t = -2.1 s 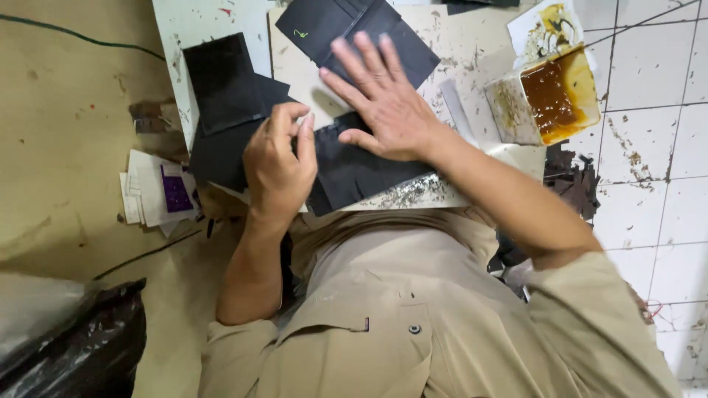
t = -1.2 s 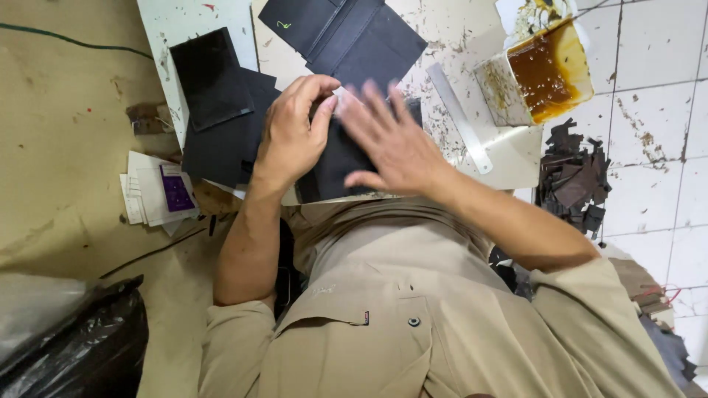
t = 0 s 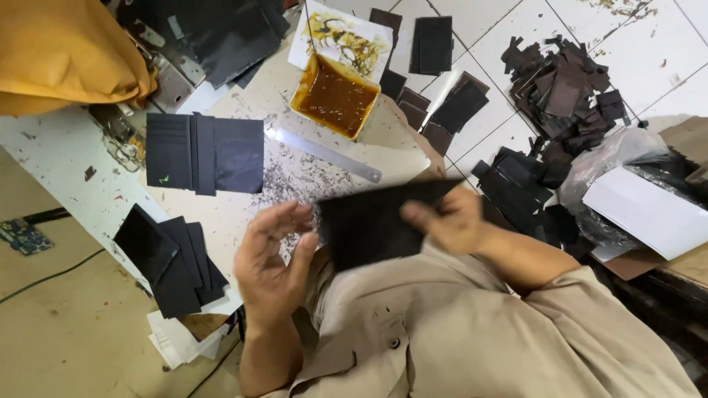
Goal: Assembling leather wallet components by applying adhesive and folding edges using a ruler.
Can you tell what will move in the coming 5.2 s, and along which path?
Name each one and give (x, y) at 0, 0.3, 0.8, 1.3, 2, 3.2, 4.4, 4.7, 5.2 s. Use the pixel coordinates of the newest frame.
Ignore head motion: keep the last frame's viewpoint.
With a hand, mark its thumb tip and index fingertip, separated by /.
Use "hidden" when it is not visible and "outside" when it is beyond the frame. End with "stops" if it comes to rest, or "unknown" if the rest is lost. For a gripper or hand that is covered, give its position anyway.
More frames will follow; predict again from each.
black leather wallet panel: (382, 224) (483, 54) hidden hidden hidden hidden hidden hidden hidden
black wallet panel with card slots: (205, 154) (205, 154) (205, 154) (205, 154) (194, 159) (273, 210) (257, 220) stops
square tub of amber glue: (334, 99) (334, 99) (334, 99) (334, 99) (334, 99) (326, 96) (278, 130) (265, 128) (273, 122)
left hand: (315, 238)/(293, 205) (324, 200)/(317, 185) (325, 191)/(315, 178) (282, 195)/(268, 185) (152, 165)/(134, 171) (239, 197)/(210, 178) (282, 229)/(232, 208) (202, 177)/(171, 167) (121, 116)/(126, 121)
right hand: (411, 213)/(430, 223) (514, 41)/(516, 21) (443, 69)/(444, 53) (417, 92)/(416, 105) (322, 197)/(314, 180) (342, 145)/(358, 80) (320, 155)/(301, 84) (316, 159)/(298, 82) (327, 140)/(317, 73)

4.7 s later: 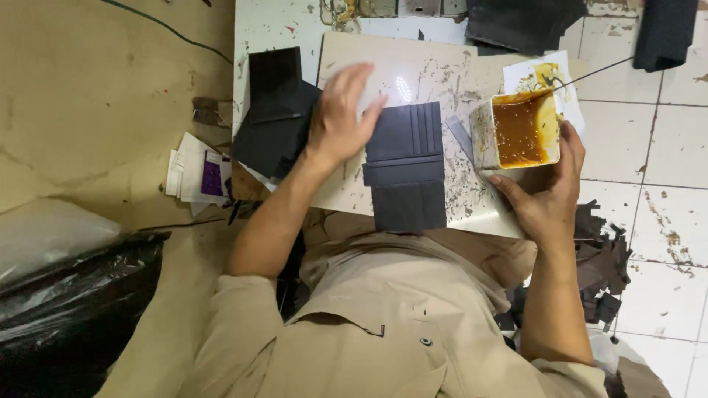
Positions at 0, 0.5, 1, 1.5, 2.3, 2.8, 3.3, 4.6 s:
black wallet panel with card slots: (405, 166) (405, 166) (405, 166) (405, 166) (414, 181) (409, 175) stops
white glue applicator stick: hidden outside (401, 153) (546, 189) (535, 150) (555, 158) outside (521, 188)
left hand: (379, 97)/(372, 67) outside/(369, 2) (391, 175)/(388, 163) (420, 167)/(409, 142) (402, 134)/(409, 119) (393, 121)/(400, 111) (392, 130)/(396, 110) (398, 132)/(397, 109)
right hand: (488, 179)/(548, 126) (503, 175)/(560, 134) (486, 214)/(512, 210) (552, 195)/(553, 182) (530, 145)/(543, 129) (551, 151)/(559, 132) outside (538, 183)/(544, 166)

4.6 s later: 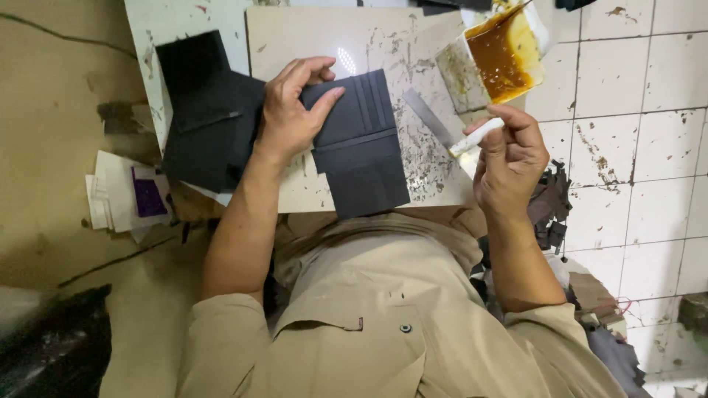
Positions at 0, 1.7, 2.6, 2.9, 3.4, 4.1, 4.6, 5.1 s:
black wallet panel with card slots: (357, 144) (349, 144) (340, 130) (342, 133) (344, 151) (342, 140) (345, 145) (240, 33)
white glue applicator stick: (476, 137) (616, 230) (328, 160) (352, 177) (389, 178) (323, 174) (360, 182) (412, 119)
left hand: (338, 91)/(333, 63) (335, 94)/(325, 63) (332, 87)/(315, 54) (333, 85)/(316, 52) (338, 98)/(319, 50) (340, 100)/(325, 64) (338, 92)/(323, 52) (177, 10)/outside
right hand: (493, 129)/(496, 111) (628, 193)/(631, 186) (333, 155)/(332, 141) (360, 168)/(357, 151) (401, 168)/(403, 150) (329, 171)/(328, 156) (367, 171)/(366, 155) (431, 106)/(428, 96)

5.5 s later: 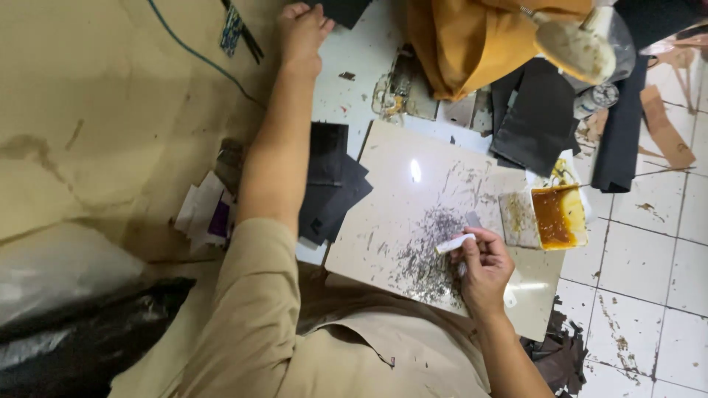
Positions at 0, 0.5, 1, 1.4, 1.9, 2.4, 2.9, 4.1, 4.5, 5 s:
black wallet panel with card slots: (343, 11) (373, 23) stops
black wallet panel with card slots: (538, 116) (538, 116) (538, 144) (600, 170) (429, 262) (430, 257) (429, 253) (412, 244) (411, 245) (421, 247)
white glue applicator stick: (455, 243) (453, 255) (446, 254) (442, 262) (506, 298) (465, 273) (462, 276) (395, 265) (397, 277) (492, 300)
left hand: (318, 9)/(315, 7) (342, 33)/(339, 40) (491, 163)/(475, 156) (498, 157)/(499, 154) (414, 210)/(415, 202) (417, 213)/(414, 203) (417, 211)/(415, 200) (410, 205)/(405, 193) (410, 205)/(407, 192) (422, 207)/(420, 181)
right hand: (466, 241)/(467, 232) (462, 255)/(463, 242) (453, 249)/(454, 240) (452, 263)/(453, 250) (520, 296)/(519, 278) (467, 275)/(476, 257) (463, 276)/(469, 259) (398, 266)/(402, 251) (402, 279)/(403, 262) (500, 301)/(508, 284)

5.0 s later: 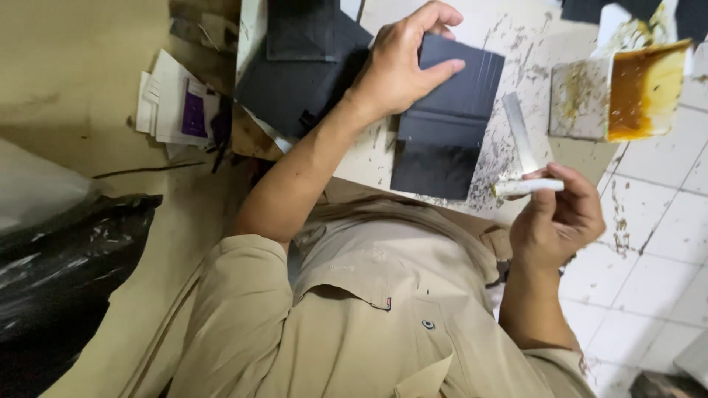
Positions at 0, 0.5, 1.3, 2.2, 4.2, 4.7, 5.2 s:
black wallet panel with card slots: (446, 119) outside outside stops
black wallet panel with card slots: hidden outside outside outside (477, 141) (464, 126) (460, 124)
white glue applicator stick: (528, 187) (501, 147) (498, 150) (503, 154) outside (526, 147) (510, 144)
left hand: (454, 63)/(457, 18) outside outside outside (496, 85)/(510, 54) (488, 73)/(502, 34) (488, 73)/(502, 34)
right hand: (539, 188)/(554, 168) (512, 148)/(519, 130) (505, 154)/(513, 134) (508, 158)/(515, 140) outside (533, 148)/(547, 130) (514, 143)/(527, 125)

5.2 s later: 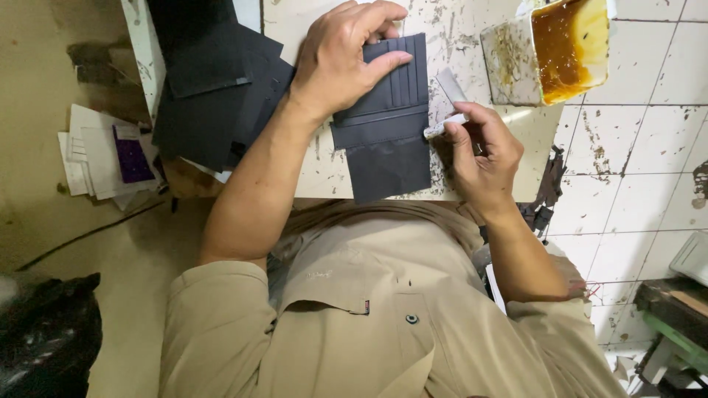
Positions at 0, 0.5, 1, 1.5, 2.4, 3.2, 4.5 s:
black wallet panel with card slots: (383, 119) (379, 118) (381, 112) (381, 99) (367, 86) outside outside
black wallet panel with card slots: outside outside outside outside outside outside (380, 113)
white glue applicator stick: (445, 126) (462, 161) (422, 170) (345, 137) (459, 127) (432, 129) (475, 148)
left hand: (404, 56)/(404, 12) (400, 53)/(400, 13) (394, 45)/(392, 4) (388, 46)/(383, 7) (355, 20)/outside outside (399, 49)/(405, 25)
right hand: (449, 123)/(457, 103) (467, 160)/(474, 138) (442, 175)/(457, 156) (349, 135)/(351, 118) (473, 123)/(480, 105) (440, 130)/(447, 109) (486, 143)/(487, 123)

